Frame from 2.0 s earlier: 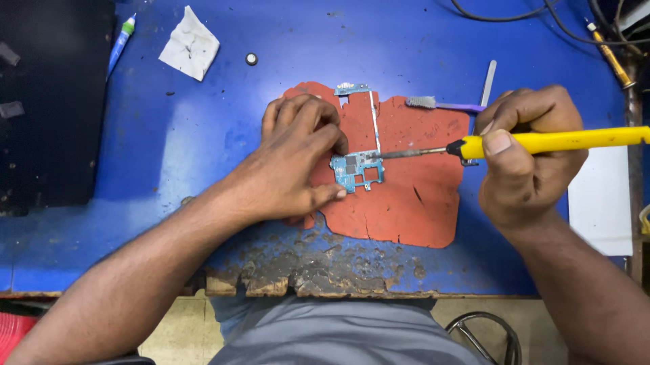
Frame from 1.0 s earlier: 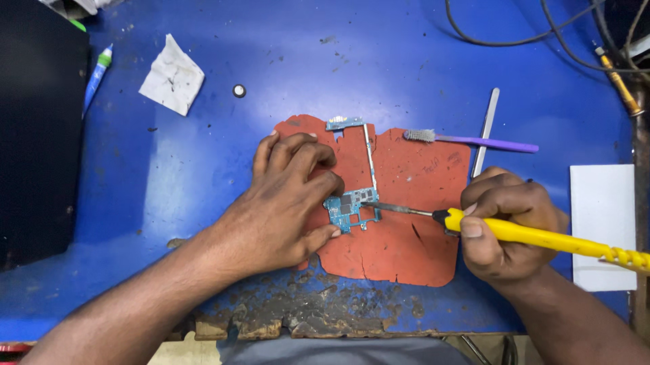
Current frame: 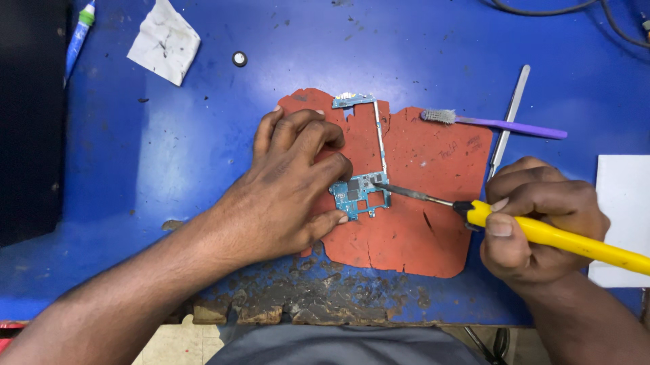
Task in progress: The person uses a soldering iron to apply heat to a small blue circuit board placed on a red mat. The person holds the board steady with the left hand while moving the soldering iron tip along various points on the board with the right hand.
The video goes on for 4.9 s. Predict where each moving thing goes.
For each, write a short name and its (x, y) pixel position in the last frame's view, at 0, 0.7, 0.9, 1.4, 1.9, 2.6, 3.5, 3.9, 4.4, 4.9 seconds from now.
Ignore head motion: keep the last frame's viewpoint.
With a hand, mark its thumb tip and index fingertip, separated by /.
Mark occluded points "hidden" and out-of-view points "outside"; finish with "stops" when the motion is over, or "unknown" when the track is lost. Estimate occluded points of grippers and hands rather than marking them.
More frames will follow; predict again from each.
right hand: (492, 208)/(506, 209) (487, 205)/(509, 193) (490, 208)/(515, 197) (493, 212)/(519, 199) (491, 216)/(514, 204) (497, 214)/(522, 201) (499, 215)/(523, 201) (489, 210)/(510, 200) stops

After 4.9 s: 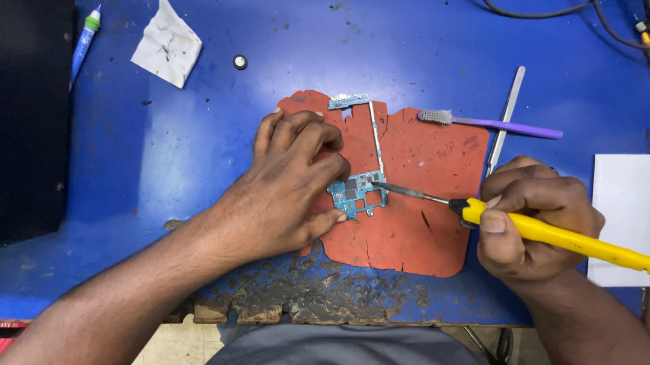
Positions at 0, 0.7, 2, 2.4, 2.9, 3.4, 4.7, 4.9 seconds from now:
yellow soldering iron: (528, 227) (531, 229) (532, 231) (562, 227) (560, 231) (560, 231) (556, 228) (557, 227)
small blue circuit board: (357, 193) (358, 192) (360, 192) (368, 186) (362, 182) stops
left hand: (336, 222)/(338, 177) (339, 223)/(340, 175) (341, 221)/(335, 188) (347, 215)/(345, 177) (341, 214)/(336, 171) stops
right hand: (488, 206)/(511, 195) (489, 208)/(513, 197) (494, 204)/(496, 202) (528, 205)/(535, 194) (519, 204)/(529, 194) (516, 202)/(529, 191) (519, 203)/(524, 197) (517, 201)/(530, 189)

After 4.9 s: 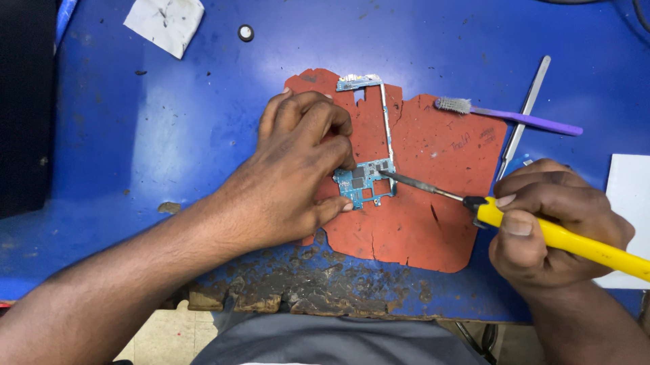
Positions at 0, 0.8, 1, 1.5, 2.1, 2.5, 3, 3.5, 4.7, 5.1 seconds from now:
right hand: (513, 208)/(526, 195) (507, 203)/(509, 204) (507, 202)/(509, 204) (505, 204)/(508, 204) (513, 206)/(519, 201) (513, 204)/(520, 200) (512, 200)/(517, 207) (511, 199)/(514, 207) (517, 203)/(521, 203) (518, 205)/(524, 198)

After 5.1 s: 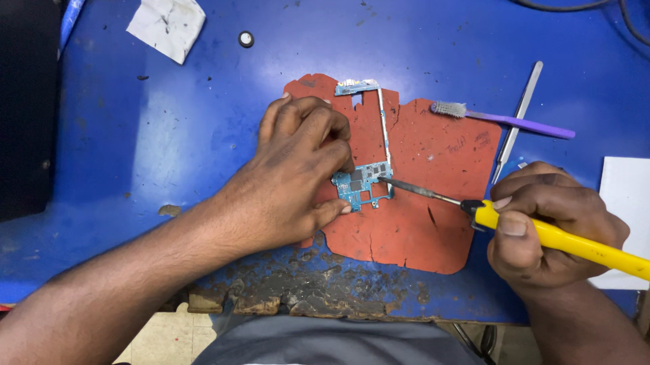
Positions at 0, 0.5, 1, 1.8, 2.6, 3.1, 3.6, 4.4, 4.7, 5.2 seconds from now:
yellow soldering iron: (545, 234) (544, 235) (544, 232) (541, 231) (542, 231) (542, 232) (551, 234) (534, 236) stops
right hand: (513, 208)/(518, 202) (510, 206)/(513, 204) (510, 203)/(515, 206) (506, 202)/(510, 203) (506, 205)/(510, 202) (505, 204)/(507, 203) (513, 212)/(523, 200) (495, 217)/(519, 201) (490, 209)/(513, 196) (494, 210)/(515, 197)

